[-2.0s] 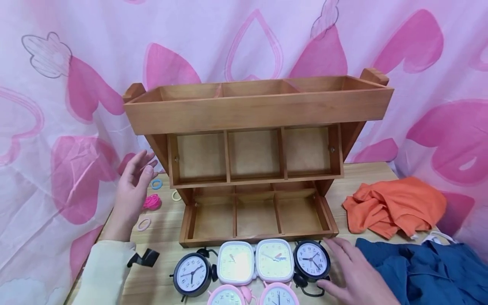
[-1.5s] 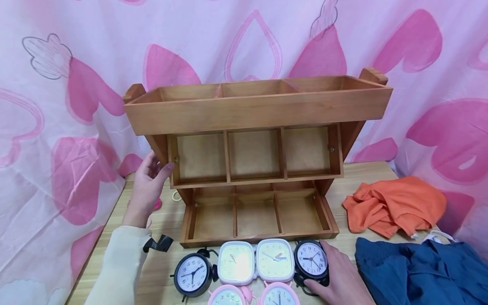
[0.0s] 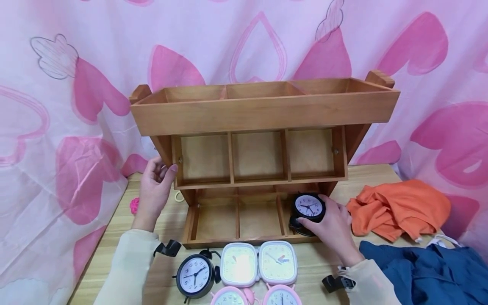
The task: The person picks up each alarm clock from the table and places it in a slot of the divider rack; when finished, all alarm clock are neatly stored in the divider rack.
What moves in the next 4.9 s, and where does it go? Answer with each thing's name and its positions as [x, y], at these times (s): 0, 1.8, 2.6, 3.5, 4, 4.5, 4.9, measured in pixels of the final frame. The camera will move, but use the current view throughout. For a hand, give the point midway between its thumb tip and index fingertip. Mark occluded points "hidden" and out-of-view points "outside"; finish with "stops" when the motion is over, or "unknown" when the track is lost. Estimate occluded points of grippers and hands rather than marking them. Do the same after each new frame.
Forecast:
pink twin-bell alarm clock: [281, 298] [281, 298] [282, 297] [264, 208] [256, 214] stops
right hand: [312, 208] outside [284, 301] [265, 210] [266, 216] [292, 235] [288, 261]

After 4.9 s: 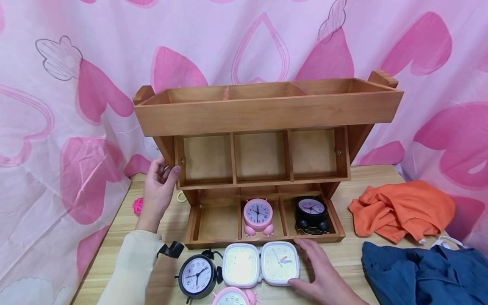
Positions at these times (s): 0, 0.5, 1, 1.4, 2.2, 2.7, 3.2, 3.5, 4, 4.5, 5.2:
white square alarm clock: [280, 263] [280, 263] [286, 266] [274, 241] [218, 215] [213, 219] [218, 221] stops
right hand: [290, 261] [287, 266] [290, 268] [280, 244] [220, 217] [215, 219] [236, 220] [252, 238] [250, 268] stops

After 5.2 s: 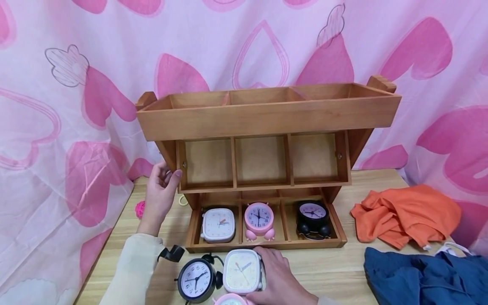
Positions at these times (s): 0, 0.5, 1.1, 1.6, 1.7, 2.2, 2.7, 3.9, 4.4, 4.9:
white square alarm clock: [242, 271] [256, 269] [323, 173] [320, 159] [315, 160] stops
pink twin-bell alarm clock: [232, 301] [232, 301] [232, 301] [232, 301] [232, 301] [232, 301] [232, 301] [231, 299] [255, 227] [268, 159]
right hand: [248, 275] [259, 272] [332, 184] [330, 167] [329, 168] [328, 185] [258, 261] outside [254, 232] [268, 162]

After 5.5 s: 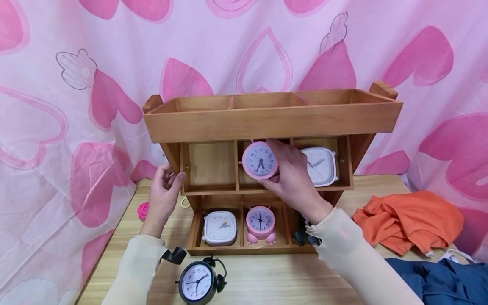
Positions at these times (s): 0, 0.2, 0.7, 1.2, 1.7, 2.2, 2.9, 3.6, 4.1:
black twin-bell alarm clock: [197, 283] [197, 283] [197, 283] [197, 283] [197, 283] [198, 282] [196, 290] [220, 239] [205, 180]
right hand: [263, 161] [262, 165] [270, 171] [234, 228] [210, 284] [200, 284] [198, 294] [221, 243] [209, 183]

